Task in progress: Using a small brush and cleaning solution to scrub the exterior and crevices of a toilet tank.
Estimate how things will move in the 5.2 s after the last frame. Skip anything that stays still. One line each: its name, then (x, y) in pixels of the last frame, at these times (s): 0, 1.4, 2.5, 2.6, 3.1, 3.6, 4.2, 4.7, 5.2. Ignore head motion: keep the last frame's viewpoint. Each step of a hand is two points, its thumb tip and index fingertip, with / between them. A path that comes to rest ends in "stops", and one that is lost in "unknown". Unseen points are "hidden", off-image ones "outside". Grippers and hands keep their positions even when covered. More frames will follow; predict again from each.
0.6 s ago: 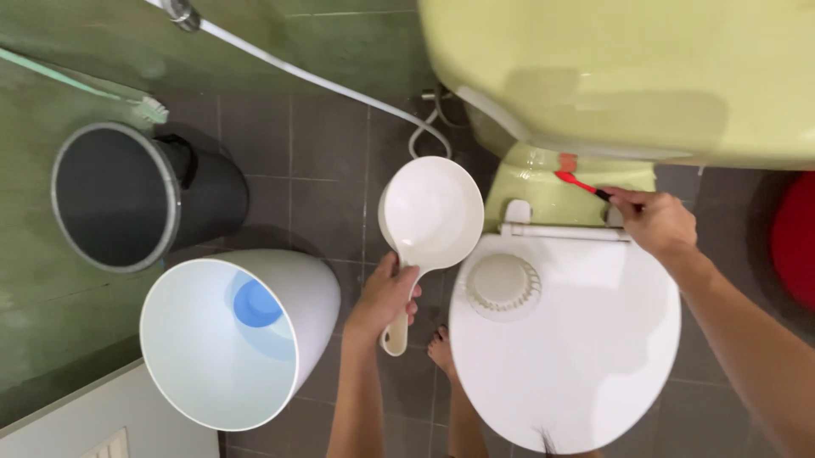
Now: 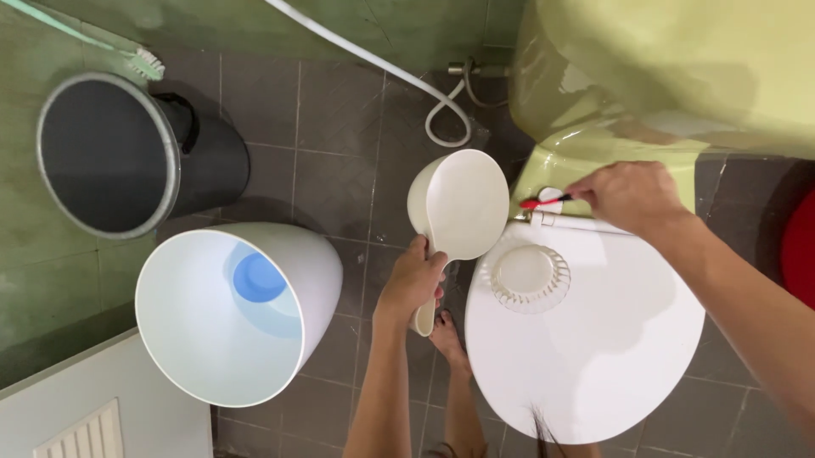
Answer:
white plastic water dipper: (456, 216) (487, 204) (518, 199) (517, 198) (483, 180) (440, 180) (446, 164) (457, 164) (464, 189)
red and black toothbrush: (555, 200) (598, 211) (625, 196) (659, 196) (593, 198) (550, 181) (537, 191) (523, 208) (564, 217)
left hand: (441, 259)/(438, 251) (468, 244)/(466, 237) (506, 235)/(493, 238) (508, 234)/(492, 239) (497, 225)/(472, 224) (430, 219)/(424, 221) (424, 196)/(422, 196) (467, 210)/(443, 210) (458, 234)/(438, 224)
right hand: (579, 198)/(575, 197) (650, 208)/(644, 206) (667, 196)/(657, 195) (678, 189)/(685, 180) (609, 210)/(610, 229) (540, 193)/(524, 198) (522, 200)/(499, 210) (520, 228)/(501, 240) (604, 220)/(596, 212)

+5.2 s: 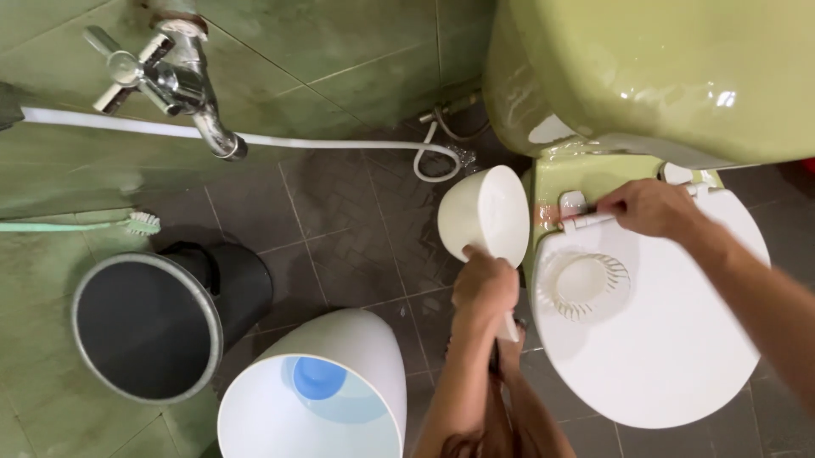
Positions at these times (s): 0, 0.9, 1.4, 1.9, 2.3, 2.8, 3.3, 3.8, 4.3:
white plastic water dipper: (485, 224) (482, 223) (542, 212) (462, 254) (454, 344) (469, 332) (464, 285) (470, 283) (499, 351)
red and black toothbrush: (579, 211) (682, 176) (674, 198) (644, 214) (651, 312) (659, 299) (617, 231) (614, 213) (630, 218)
left hand: (497, 266)/(474, 263) (484, 260)/(469, 260) (552, 239)/(558, 236) (476, 292)/(473, 291) (462, 384)/(462, 380) (477, 368)/(481, 370) (459, 311)/(459, 313) (449, 306)/(445, 307) (573, 292)/(547, 280)
right hand: (617, 200)/(606, 196) (680, 180)/(688, 182) (695, 217)/(696, 220) (650, 240)/(651, 235) (649, 335)/(644, 336) (650, 325)/(657, 333) (601, 266)/(616, 269) (598, 249)/(601, 250) (605, 253)/(626, 257)

